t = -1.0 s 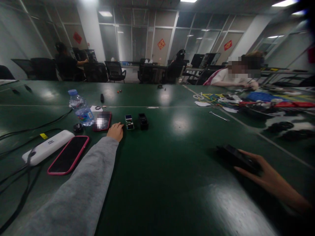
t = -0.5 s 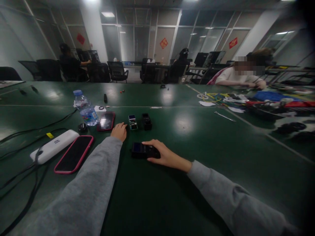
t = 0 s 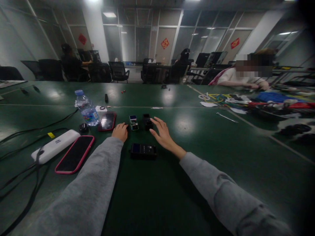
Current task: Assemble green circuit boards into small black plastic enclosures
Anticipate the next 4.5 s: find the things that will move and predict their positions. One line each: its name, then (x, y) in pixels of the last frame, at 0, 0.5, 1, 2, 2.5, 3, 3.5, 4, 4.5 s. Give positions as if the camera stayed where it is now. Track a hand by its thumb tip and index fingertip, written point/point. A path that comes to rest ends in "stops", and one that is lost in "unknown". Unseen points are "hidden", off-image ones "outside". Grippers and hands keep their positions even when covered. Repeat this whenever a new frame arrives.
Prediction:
small black plastic enclosure: (147, 121) (150, 122) (154, 123) (223, 139) hidden hidden hidden hidden hidden
green circuit board with small display: (134, 123) (134, 123) (134, 123) (134, 123) (134, 123) (134, 123) (137, 122) (153, 128) (156, 128)
right hand: (151, 130)/(151, 120) (150, 130)/(149, 124) (153, 127)/(156, 120) (227, 147)/(231, 139) unknown

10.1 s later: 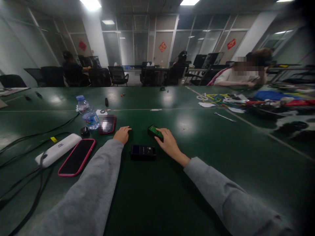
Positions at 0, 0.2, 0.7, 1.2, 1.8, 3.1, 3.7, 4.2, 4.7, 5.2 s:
black enclosure with green panel: (156, 133) (156, 132) (157, 132) (149, 130) stops
left hand: (127, 133)/(131, 129) (127, 133)/(131, 129) (127, 133)/(132, 129) (144, 129)/(142, 123) (144, 132)/(142, 125) (143, 131)/(142, 125) stops
right hand: (157, 137)/(157, 129) (157, 137)/(159, 128) (158, 136)/(160, 129) (151, 135)/(151, 126) (150, 138)/(149, 127) (153, 131)/(151, 127) stops

